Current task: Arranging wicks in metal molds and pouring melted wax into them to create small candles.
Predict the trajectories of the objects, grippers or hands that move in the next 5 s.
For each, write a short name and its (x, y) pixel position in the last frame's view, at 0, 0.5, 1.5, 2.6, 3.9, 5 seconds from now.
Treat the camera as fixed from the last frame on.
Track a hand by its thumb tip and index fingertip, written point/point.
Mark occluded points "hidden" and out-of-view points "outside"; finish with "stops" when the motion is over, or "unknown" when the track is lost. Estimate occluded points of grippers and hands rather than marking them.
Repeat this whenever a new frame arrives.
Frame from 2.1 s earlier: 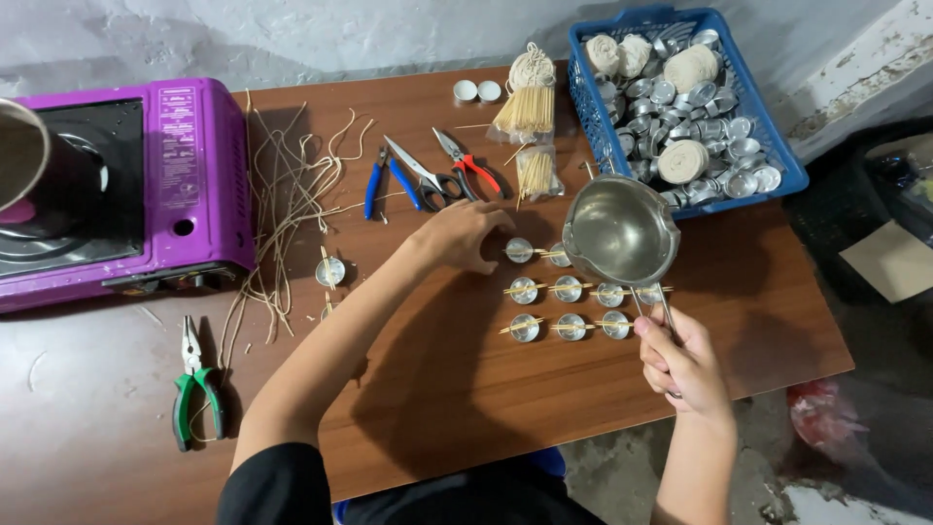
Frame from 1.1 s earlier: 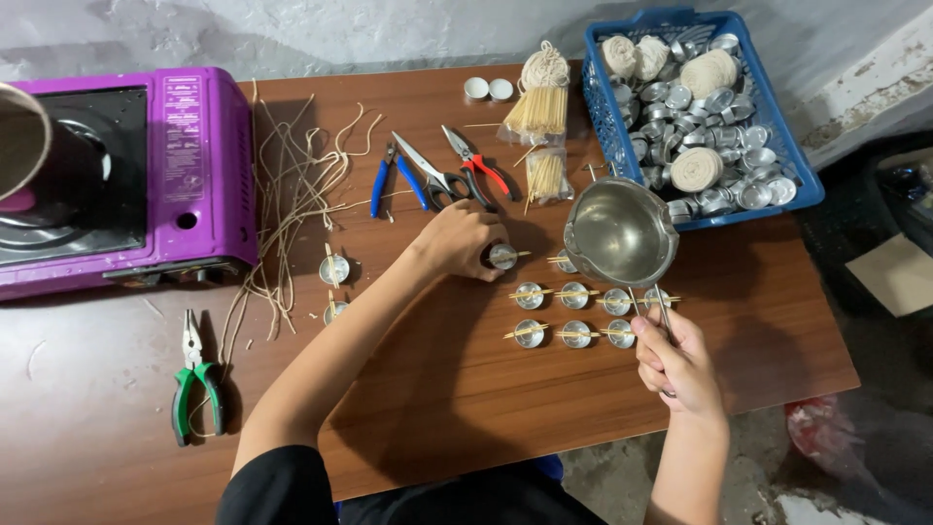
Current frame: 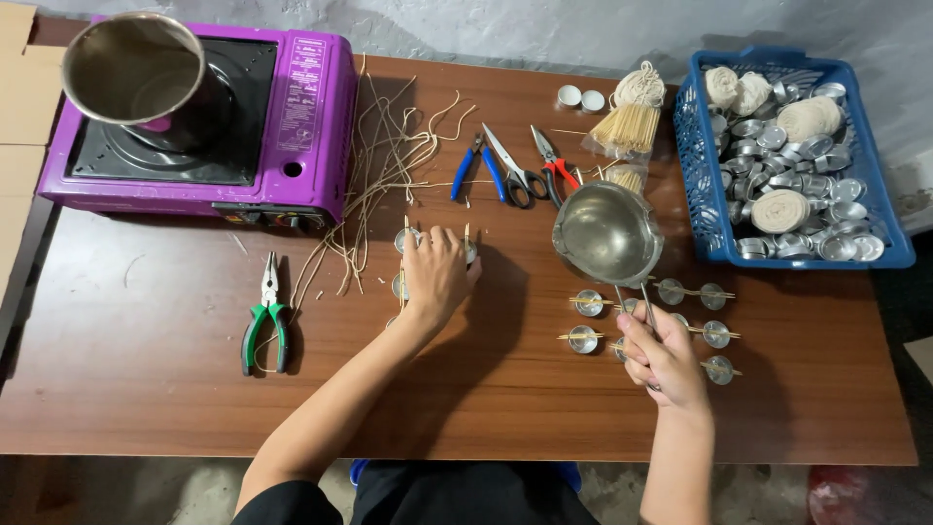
small steel pouring pot with wire handle: (608, 235) (599, 238) (592, 243) (577, 244) (571, 246) (531, 240)
tealight mold with wick and toothpicks: (466, 252) (461, 246) (449, 239) stops
left hand: (481, 263)/(445, 240) (466, 260)/(442, 244) (442, 258)/(434, 200) (454, 264)/(451, 214) (452, 268)/(451, 220) (365, 196)/(377, 233)
right hand: (626, 315)/(629, 331) (614, 317)/(620, 334) (609, 322)/(613, 337) (594, 324)/(600, 342) (588, 324)/(592, 341) (544, 310)/(551, 327)

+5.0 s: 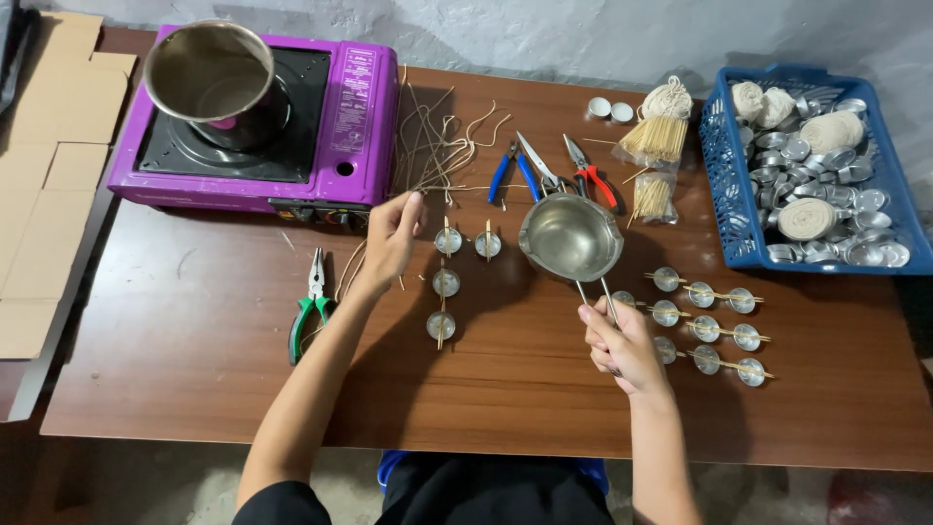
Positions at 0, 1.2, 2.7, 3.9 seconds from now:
small steel pouring pot with wire handle: (571, 239) (548, 230) (544, 221) (544, 222)
left hand: (417, 194)/(426, 229) (413, 218)/(419, 249) stops
right hand: (584, 307)/(590, 323) (557, 296)/(561, 312) (548, 290)/(551, 304) (547, 292)/(550, 304)

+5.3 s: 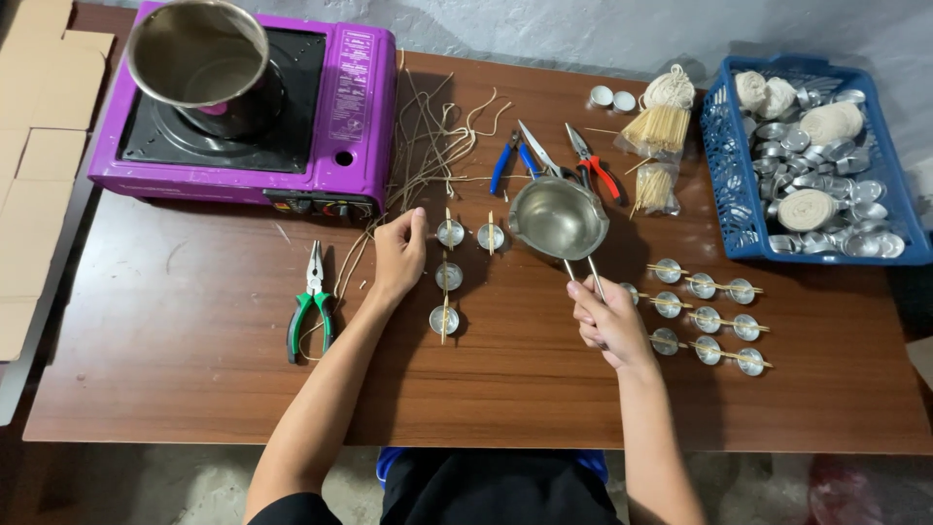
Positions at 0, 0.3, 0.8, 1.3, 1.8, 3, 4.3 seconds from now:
small steel pouring pot with wire handle: (558, 220) (608, 226) (721, 257) (746, 269) (751, 265) (669, 230) (592, 244)
tealight mold with wick and toothpicks: (627, 295) (627, 295) (627, 295) (627, 295) (625, 295) (531, 309) (494, 280)
left hand: (419, 210)/(422, 242) (415, 211)/(425, 239) (544, 280)/(550, 251) (597, 304)/(615, 267) (611, 321)/(605, 276) (526, 330)/(513, 299) (500, 297)/(469, 285)
right hand: (571, 283)/(576, 301) (623, 298)/(626, 316) (723, 338)/(722, 356) (747, 351)/(745, 366) (752, 345)/(746, 361) (684, 309)/(682, 323) (612, 311)/(617, 329)

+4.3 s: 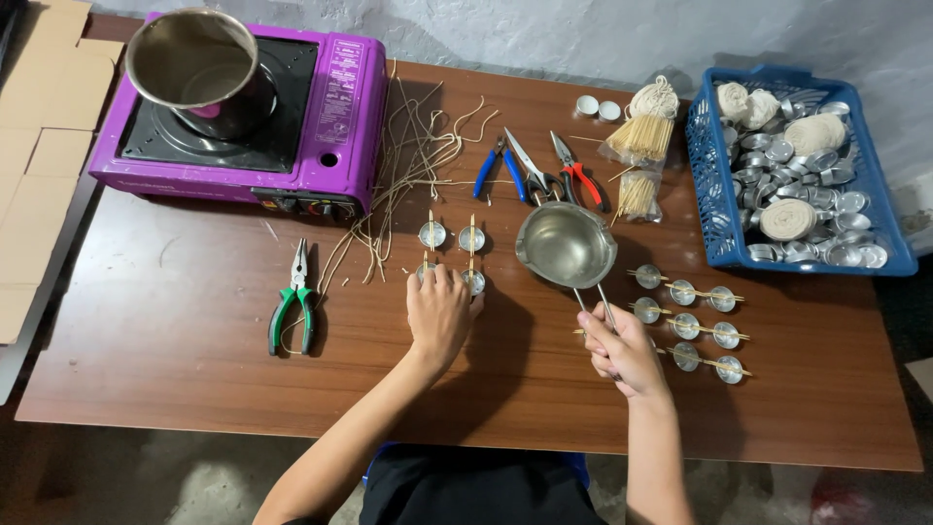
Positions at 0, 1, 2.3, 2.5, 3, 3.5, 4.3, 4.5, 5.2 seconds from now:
small steel pouring pot with wire handle: (566, 246) (558, 253) (550, 255) (547, 254) (538, 256) stops
left hand: (478, 298)/(448, 285) (480, 295)/(450, 284) (383, 192)/(378, 221) (377, 203)/(379, 242) (378, 207)/(387, 245) stops
right hand: (583, 313)/(589, 330) (575, 317)/(578, 331) (563, 322)/(569, 338) (557, 324)/(564, 339) (549, 328)/(555, 342) stops

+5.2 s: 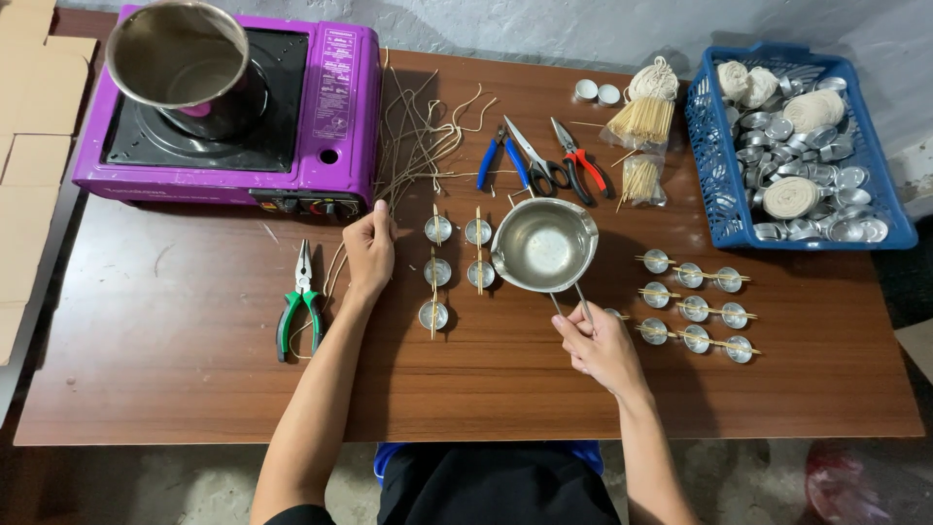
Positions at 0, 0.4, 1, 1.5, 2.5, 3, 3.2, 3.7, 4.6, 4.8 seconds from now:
small steel pouring pot with wire handle: (544, 246) (548, 245) (579, 155) (568, 130) (599, 225) (587, 219) stops
red-handled pliers: (576, 156) (576, 156) (576, 156) (576, 156) (576, 156) (576, 156) (576, 156) (576, 156) (582, 164) (556, 150)
left hand: (381, 203)/(394, 242) (382, 203)/(395, 242) (385, 203)/(398, 241) (389, 205)/(400, 243) (490, 185)/(477, 183) (476, 185)/(468, 185) (469, 190)/(462, 188) (466, 189)/(462, 181) (500, 158)/(479, 141) (490, 152)/(474, 140)
right hand: (559, 322)/(564, 334) (564, 317)/(570, 330) (604, 226)/(617, 237) (595, 192)/(607, 201) (617, 295)/(627, 307) (603, 286)/(606, 290) (585, 291)/(601, 297) (599, 274)/(635, 275) (552, 178)/(577, 156) (546, 170)/(567, 154)

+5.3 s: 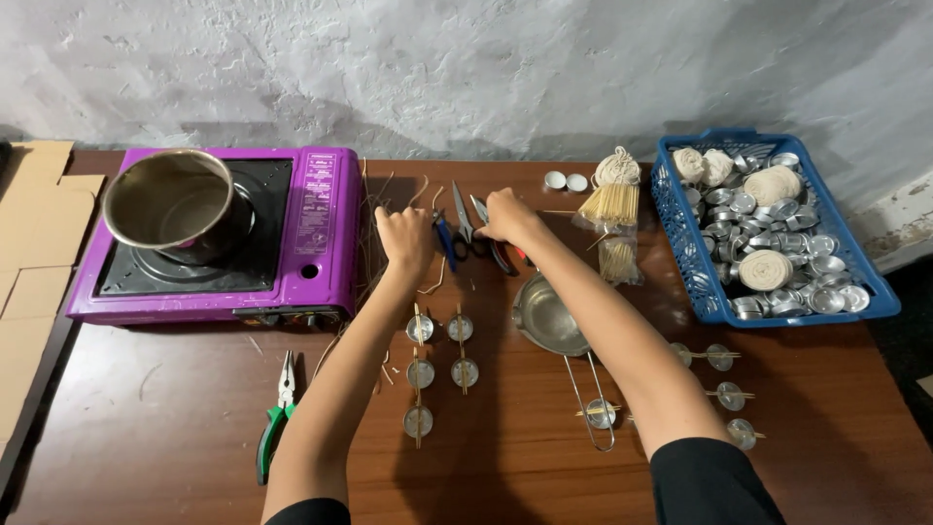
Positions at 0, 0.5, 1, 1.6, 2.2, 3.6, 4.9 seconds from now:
small steel pouring pot with wire handle: (548, 315) (548, 315) (548, 315) (548, 315) (557, 291) (544, 236) (544, 236)
blue-handled cutters: (442, 238) (380, 264) (386, 260) (396, 253) stops
black-handled scissors: (466, 227) (437, 232) stops
red-handled pliers: (497, 238) (464, 229) (460, 233) stops
left hand: (416, 233)/(420, 232) (399, 232)/(410, 235) (422, 235)/(415, 228) (368, 296)/(379, 329) (372, 297)/(380, 334) (380, 304)/(383, 337) (382, 304)/(386, 336)
right hand: (480, 239)/(498, 217) (452, 241)/(468, 222) (458, 227)/(477, 207) (551, 385)/(589, 367) (585, 349)/(595, 346) (576, 284)/(605, 245) (587, 433)/(583, 398)

